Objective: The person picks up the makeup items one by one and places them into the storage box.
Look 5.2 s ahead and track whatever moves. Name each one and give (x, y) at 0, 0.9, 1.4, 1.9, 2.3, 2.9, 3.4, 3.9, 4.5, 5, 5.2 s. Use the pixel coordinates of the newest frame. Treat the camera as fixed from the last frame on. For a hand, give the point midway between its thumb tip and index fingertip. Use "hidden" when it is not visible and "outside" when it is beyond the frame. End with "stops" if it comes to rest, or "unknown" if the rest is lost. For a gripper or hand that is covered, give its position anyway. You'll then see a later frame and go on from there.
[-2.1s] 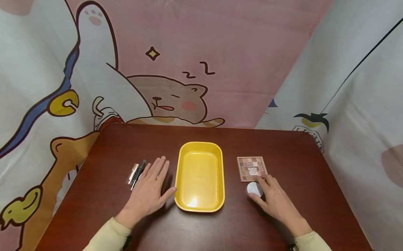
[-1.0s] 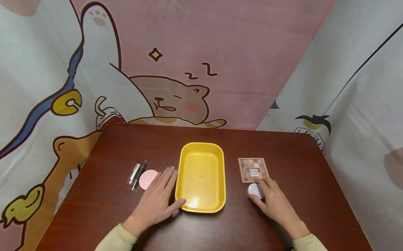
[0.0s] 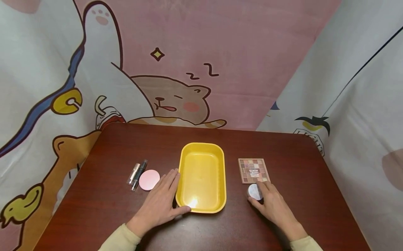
small round white cosmetic jar: (256, 192) (254, 191) (250, 187) (246, 184) (244, 182) (241, 179) (238, 175) (234, 172) (229, 170) (225, 169) (223, 168)
right hand: (257, 190) (256, 188) (252, 186) (248, 182) (246, 180) (244, 178) (241, 173) (237, 170) (231, 170) (227, 169) (225, 168)

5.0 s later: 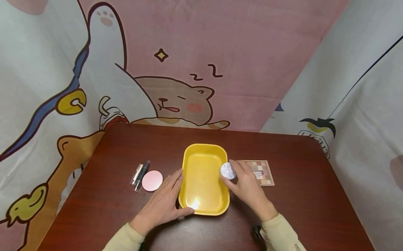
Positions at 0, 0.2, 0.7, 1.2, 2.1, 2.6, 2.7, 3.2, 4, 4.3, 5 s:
small round white cosmetic jar: (228, 171) (226, 170) (222, 169) (218, 168) (212, 167) (208, 164) (207, 164) (205, 163) (202, 161) stops
right hand: (230, 171) (228, 170) (224, 169) (220, 168) (214, 166) (210, 163) (210, 163) (207, 162) (205, 162) stops

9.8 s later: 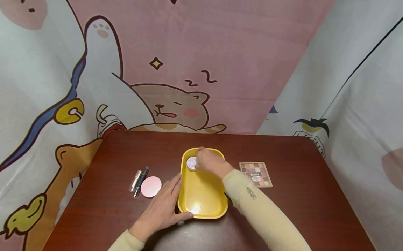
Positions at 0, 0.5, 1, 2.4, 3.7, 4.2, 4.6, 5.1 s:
right hand: (201, 163) (206, 158) (211, 158) (229, 161) (245, 166) (251, 167) (254, 169) (255, 171)

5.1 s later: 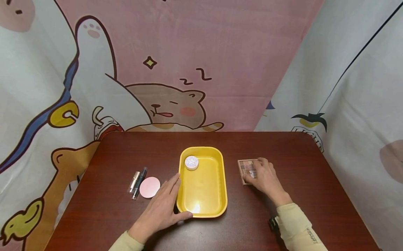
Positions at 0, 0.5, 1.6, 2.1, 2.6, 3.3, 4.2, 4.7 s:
square eyeshadow palette: (253, 172) (253, 171) (253, 171) (253, 171) (253, 172) (250, 169) (247, 167) (244, 167)

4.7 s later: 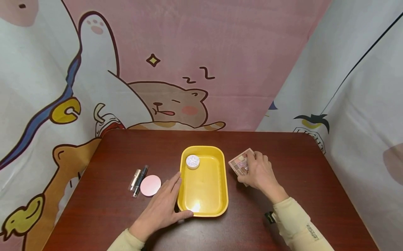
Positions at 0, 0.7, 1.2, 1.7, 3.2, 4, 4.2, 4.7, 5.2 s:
square eyeshadow palette: (246, 167) (242, 166) (236, 166) (231, 167) (216, 172) (211, 176) (210, 176) (208, 176) (207, 179)
right hand: (249, 167) (244, 165) (239, 167) (231, 169) (217, 176) (213, 179) (211, 180) (209, 179) (208, 183)

